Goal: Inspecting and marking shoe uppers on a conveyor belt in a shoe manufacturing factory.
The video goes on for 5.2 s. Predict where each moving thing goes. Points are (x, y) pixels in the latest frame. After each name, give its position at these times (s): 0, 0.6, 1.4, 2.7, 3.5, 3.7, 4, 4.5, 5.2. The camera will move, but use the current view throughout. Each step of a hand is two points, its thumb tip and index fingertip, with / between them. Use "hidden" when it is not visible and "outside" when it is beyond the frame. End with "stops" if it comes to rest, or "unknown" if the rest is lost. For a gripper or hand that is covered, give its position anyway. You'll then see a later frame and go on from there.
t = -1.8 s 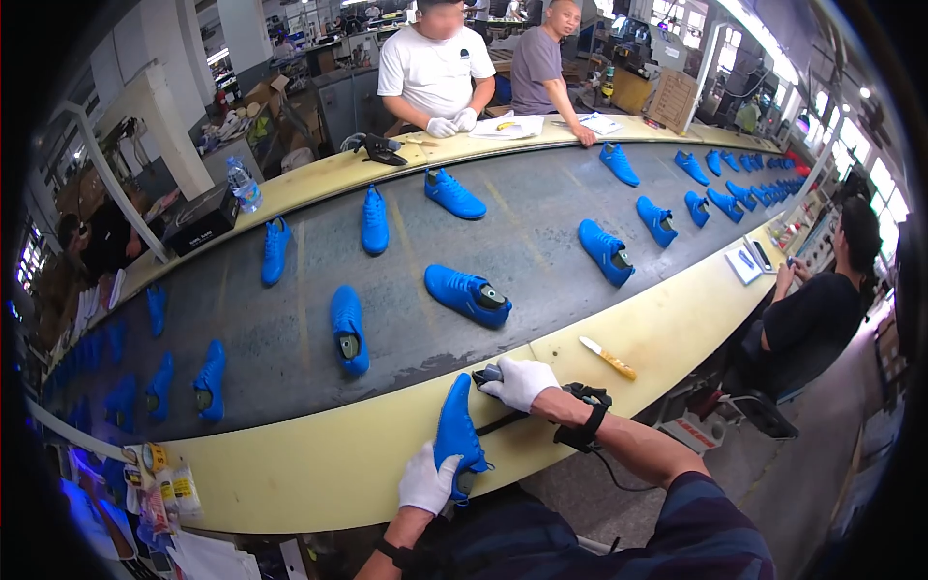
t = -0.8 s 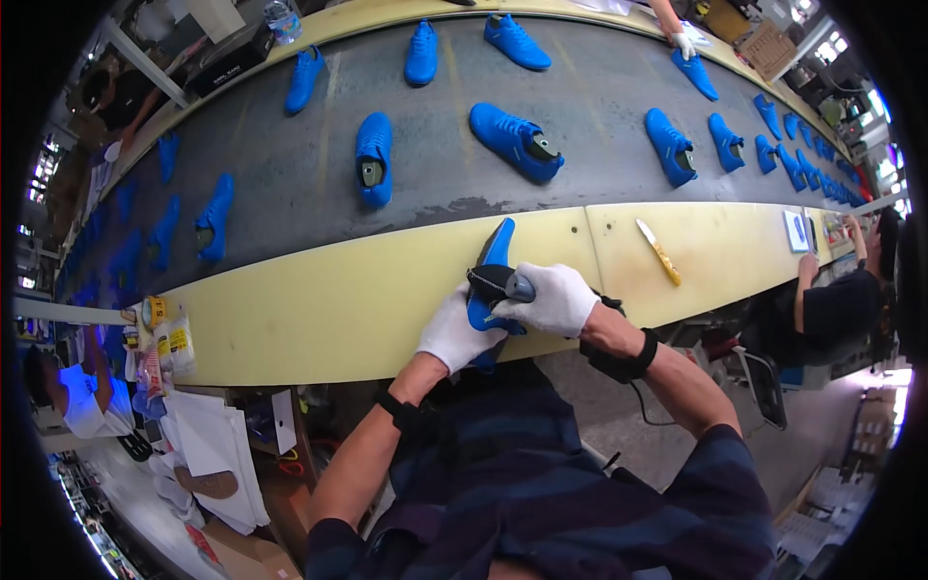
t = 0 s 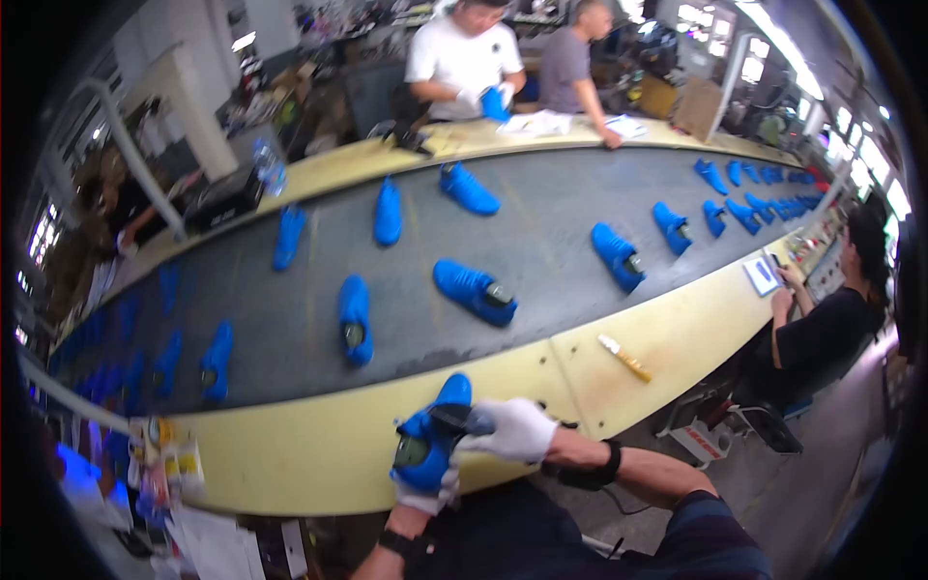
blue shoe upper on a last: (431, 435) (437, 417) (467, 413) (446, 416) (456, 418) (460, 417) (463, 413) (457, 399) (458, 397)
black handheld iron with grey handle: (467, 420) (520, 383) (528, 411) (474, 416) (524, 396) (529, 394) (544, 394) (546, 401) (527, 409)
left hand: (400, 441)/(449, 440) (404, 408)/(456, 410) (448, 395)/(484, 400) (407, 403)/(453, 412) (418, 437)/(455, 440) (422, 432)/(461, 438) (429, 413)/(471, 428) (452, 401)/(465, 419) (459, 401)/(463, 410)
right hand: (462, 443)/(474, 420) (509, 404)/(523, 388) (523, 445)/(546, 413) (479, 453)/(484, 419) (516, 423)/(533, 401) (522, 422)/(541, 401) (536, 421)/(553, 402) (539, 429)/(558, 408) (521, 436)/(540, 413)

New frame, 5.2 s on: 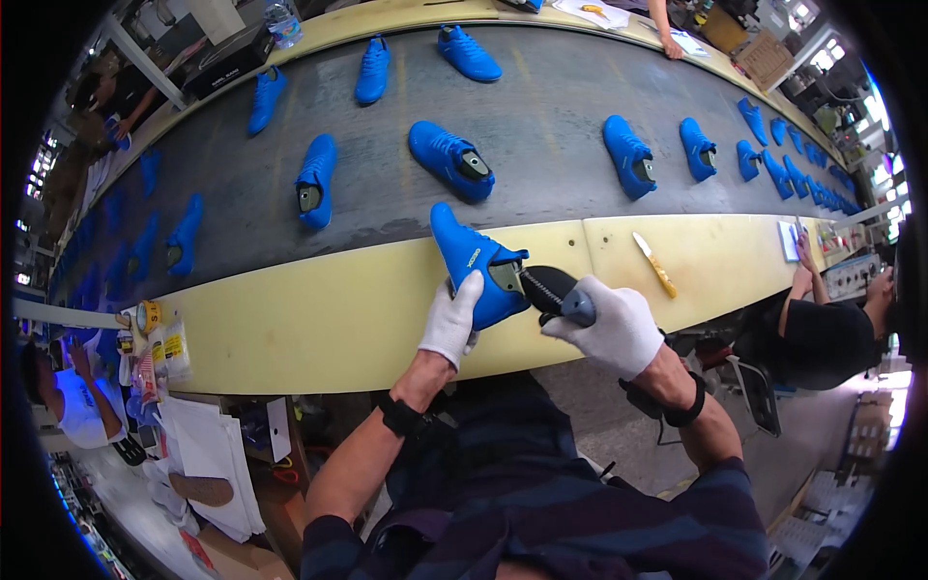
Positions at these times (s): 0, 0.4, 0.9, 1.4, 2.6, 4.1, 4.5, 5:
blue shoe upper on a last: (476, 268) (490, 276) (476, 263) (456, 296) (471, 284) (442, 281) (380, 300) (371, 308)
black handheld iron with grey handle: (560, 296) (569, 302) (586, 291) (530, 291) (546, 304) (525, 321) (538, 269) (549, 265)
left hand: (478, 272)/(478, 283) (506, 299)/(482, 283) (468, 274)/(495, 294) (406, 325)/(454, 333) (473, 322)/(444, 279) (441, 264)/(434, 266) (406, 309)/(360, 280) (378, 323)/(357, 285)
right hand: (548, 328)/(573, 304) (556, 328)/(582, 312) (569, 316)/(591, 301) (518, 324)/(545, 301) (537, 333)/(559, 316) (517, 349)/(538, 326) (527, 278)/(549, 268) (540, 270)/(556, 260)

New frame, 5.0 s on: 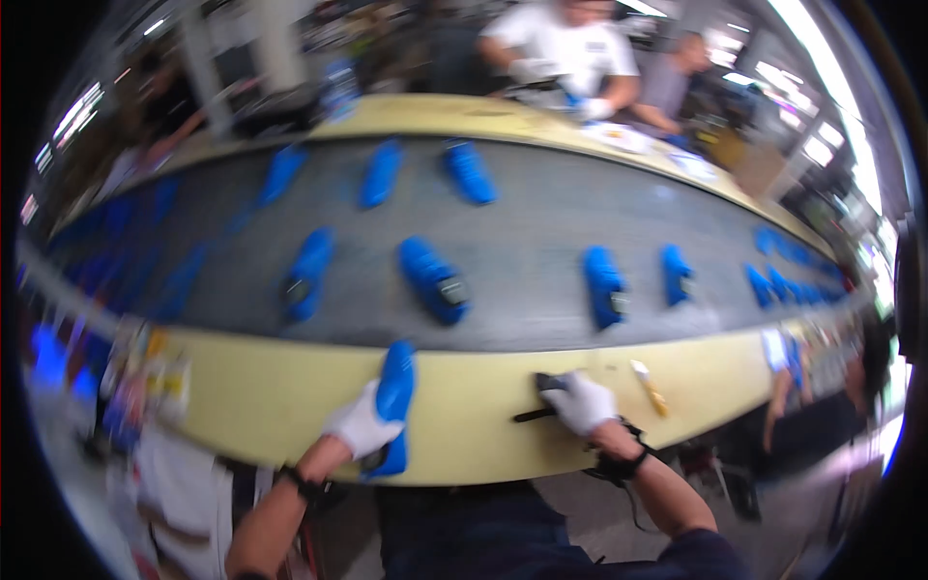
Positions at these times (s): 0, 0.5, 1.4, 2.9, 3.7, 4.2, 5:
blue shoe upper on a last: (392, 409) (239, 290) (217, 286) stops
blue shoe upper on a last: (306, 274) (306, 274) (296, 266) (473, 403) (465, 401) stops
black handheld iron with grey handle: (557, 389) (547, 393) (547, 390) (559, 389) (576, 390) (588, 405) (588, 405)
left hand: (397, 424)/(379, 385) (242, 293)/(233, 272) (297, 305)/(273, 281) (468, 448)/(432, 413) (465, 442)/(431, 411) (460, 440)/(439, 417) (462, 442)/(442, 417)
right hand: (549, 393)/(563, 384) (539, 396)/(554, 386) (534, 395)/(550, 392) (549, 394)/(566, 389) (569, 383)/(589, 380) (453, 442)/(453, 426) (466, 442)/(467, 437)

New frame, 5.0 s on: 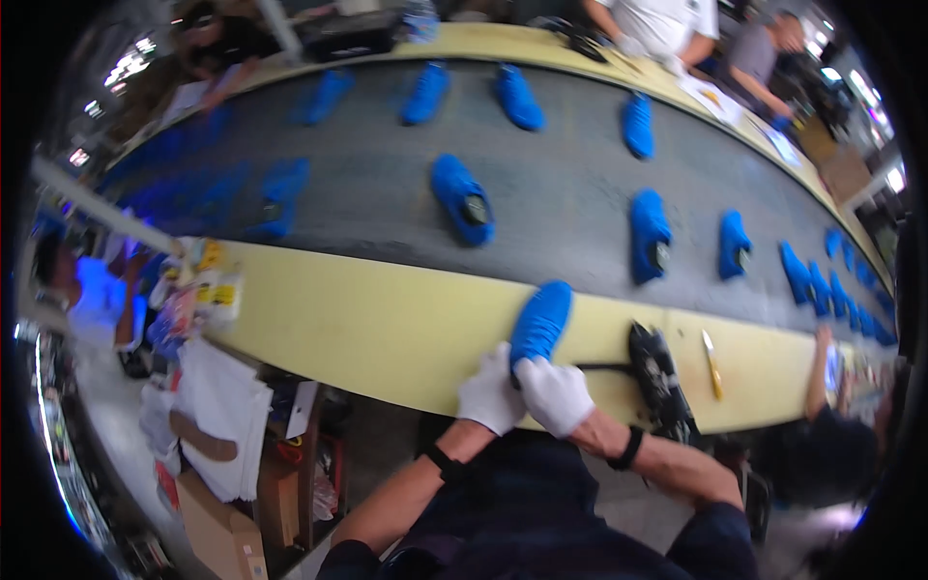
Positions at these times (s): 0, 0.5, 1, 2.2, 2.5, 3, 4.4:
blue shoe upper on a last: (538, 331) (541, 330) (533, 331) (541, 344) (545, 361) (532, 359) (530, 341)
left hand: (522, 381)/(507, 350) (528, 375)/(509, 352) (522, 381)/(497, 347) (523, 368)/(512, 357) (531, 344)/(547, 360) (514, 340)/(548, 355) (507, 315)/(548, 333)
right hand: (528, 381)/(529, 376) (540, 382)/(540, 360) (534, 388)/(539, 374) (547, 398)/(543, 380) (562, 388)/(563, 374) (646, 339)/(660, 327) (628, 399)/(656, 389)

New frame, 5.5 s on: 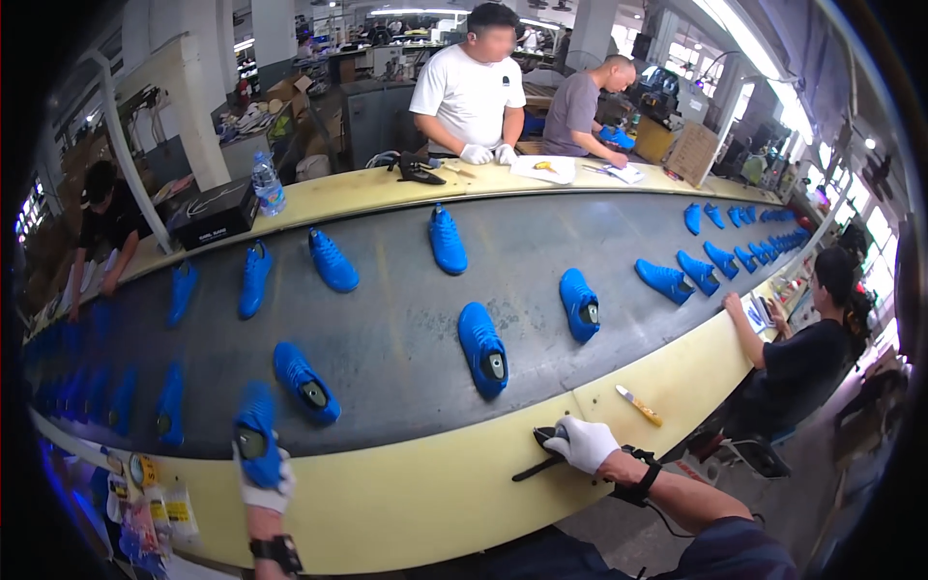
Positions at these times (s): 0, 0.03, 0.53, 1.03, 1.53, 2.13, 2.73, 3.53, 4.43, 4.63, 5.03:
blue shoe upper on a last: (257, 439) (248, 427) (220, 423) stops
blue shoe upper on a last: (306, 381) (306, 381) (306, 381) (295, 377) (334, 423) (455, 462) (458, 452) (473, 453) (465, 466) stops
black handheld iron with grey handle: (560, 439) (558, 439) (559, 437) (556, 444) (552, 443) (570, 447) (570, 447) (570, 447) (558, 450) (523, 464) (499, 487)
left hand: (240, 446)/(273, 440) (229, 435)/(261, 429) (228, 446)/(244, 442) (334, 396)/(293, 396) (334, 442)/(327, 428) (457, 505)/(429, 485) (457, 504)/(438, 490) (470, 503)/(443, 482) (462, 504)/(449, 491) stops
right hand: (550, 443)/(564, 431) (550, 443)/(564, 430) (553, 443)/(567, 433) (552, 442)/(560, 429) (546, 440)/(556, 428) (491, 489)/(486, 473) (457, 498)/(454, 492) (479, 504)/(469, 493) (553, 459)/(566, 445) (515, 482)/(532, 465) (492, 506)/(507, 487)

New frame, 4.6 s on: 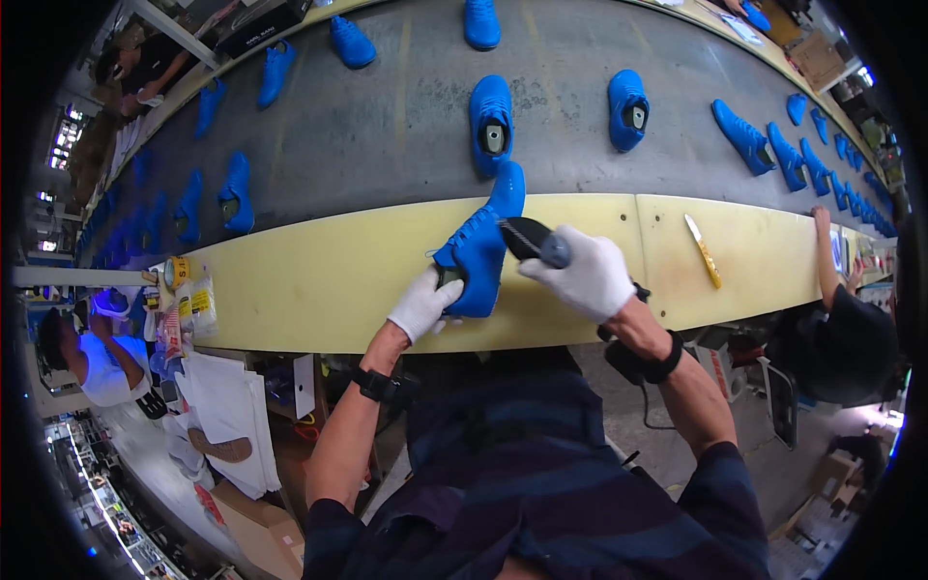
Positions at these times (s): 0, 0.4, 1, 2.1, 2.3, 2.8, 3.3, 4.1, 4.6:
blue shoe upper on a last: (480, 246) (481, 240) (489, 244) (483, 244) (477, 243) (497, 243) (508, 240) (524, 249) (534, 281)
black handheld iron with grey handle: (538, 244) (503, 266) (508, 232) (538, 275) (512, 264) (575, 219) (564, 220) (590, 226) (592, 240)
left hand: (464, 282)/(464, 276) (462, 282)/(460, 276) (469, 285)/(461, 275) (467, 279)/(464, 284) (463, 282)/(458, 285) (475, 289)/(453, 271) (493, 294)/(468, 238) (516, 310)/(489, 257) (528, 324)/(494, 281)
right hand: (525, 268)/(553, 256) (492, 291)/(518, 276) (494, 257)/(518, 247) (522, 301)/(547, 289) (499, 288)/(521, 273) (556, 238)/(575, 230) (551, 240)/(570, 237) (573, 247)/(596, 240) (580, 265)/(600, 251)

